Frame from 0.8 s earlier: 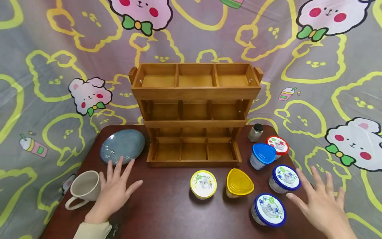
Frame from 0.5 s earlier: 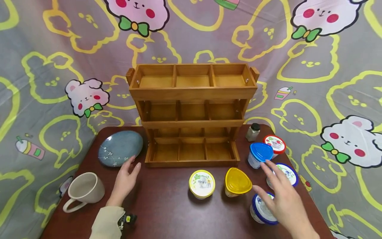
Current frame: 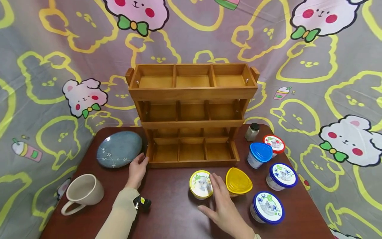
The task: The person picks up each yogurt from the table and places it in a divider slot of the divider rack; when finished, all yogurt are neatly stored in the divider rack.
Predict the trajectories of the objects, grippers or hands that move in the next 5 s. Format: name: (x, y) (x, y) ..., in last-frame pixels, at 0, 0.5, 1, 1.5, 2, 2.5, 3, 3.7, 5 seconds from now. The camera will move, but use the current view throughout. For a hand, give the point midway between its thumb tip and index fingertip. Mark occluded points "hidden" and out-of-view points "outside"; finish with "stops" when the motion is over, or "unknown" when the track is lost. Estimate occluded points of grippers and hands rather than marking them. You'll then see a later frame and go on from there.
yogurt cup with round yellow-rimmed lid: (201, 185) (202, 185) (201, 185) (201, 185) (193, 169) (178, 151) (166, 145) (162, 147) (162, 148)
right hand: (205, 191) (204, 184) (201, 185) (201, 185) (193, 169) (178, 151) (166, 144) (163, 146) (163, 147)

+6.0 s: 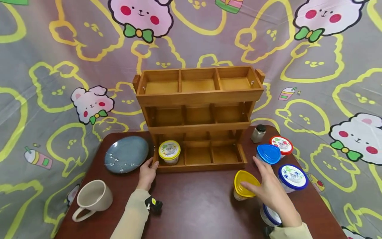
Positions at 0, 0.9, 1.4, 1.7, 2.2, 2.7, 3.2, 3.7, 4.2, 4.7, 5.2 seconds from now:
yogurt cup with triangular yellow lid: (245, 186) (246, 185) (243, 185) (241, 185) (239, 183) (237, 182) (238, 181) (224, 160) (203, 148) (198, 152) (198, 152)
right hand: (246, 170) (245, 181) (241, 182) (240, 183) (238, 181) (236, 176) (236, 177) (224, 159) (203, 146) (197, 149) (197, 150)

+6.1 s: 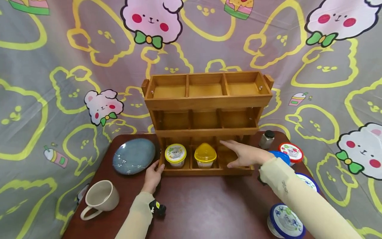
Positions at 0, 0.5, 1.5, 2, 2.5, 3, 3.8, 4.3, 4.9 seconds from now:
yogurt cup with round navy-rimmed lid: (286, 222) (286, 222) (288, 220) (286, 218) (284, 217) (276, 200) (252, 159) (241, 151) (236, 154)
right hand: (223, 154) (279, 188) (291, 219) (288, 219) (286, 217) (277, 198) (254, 157) (243, 149) (235, 153)

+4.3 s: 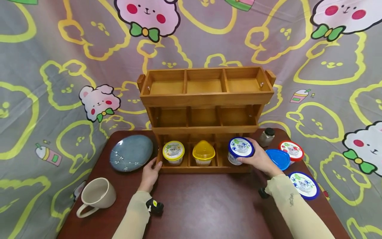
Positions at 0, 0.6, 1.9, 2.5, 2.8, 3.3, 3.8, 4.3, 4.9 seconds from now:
yogurt cup with round navy-rimmed lid: (241, 150) (235, 152) stops
yogurt cup with triangular blue lid: (278, 161) (278, 161) (278, 161) (278, 161) (278, 161) (278, 161) (278, 161) (279, 166) (272, 166)
right hand: (242, 148) (234, 151) (234, 153) (237, 152) (248, 152) (288, 152) (289, 163) (278, 160) (268, 162)

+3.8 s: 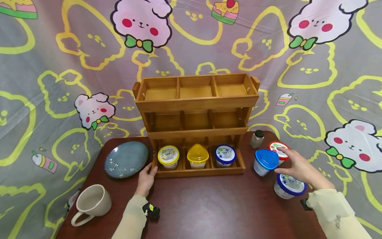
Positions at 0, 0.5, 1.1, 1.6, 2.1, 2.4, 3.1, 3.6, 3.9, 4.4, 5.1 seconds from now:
yogurt cup with triangular blue lid: (265, 162) (265, 162) (259, 163) (258, 164) (259, 165) (259, 165) (268, 158) (291, 135) (290, 105) (206, 60) (156, 74)
right hand: (276, 160) (267, 159) (257, 161) (257, 162) (257, 163) (258, 163) (268, 155) (294, 128) (292, 97) (204, 51) (149, 64)

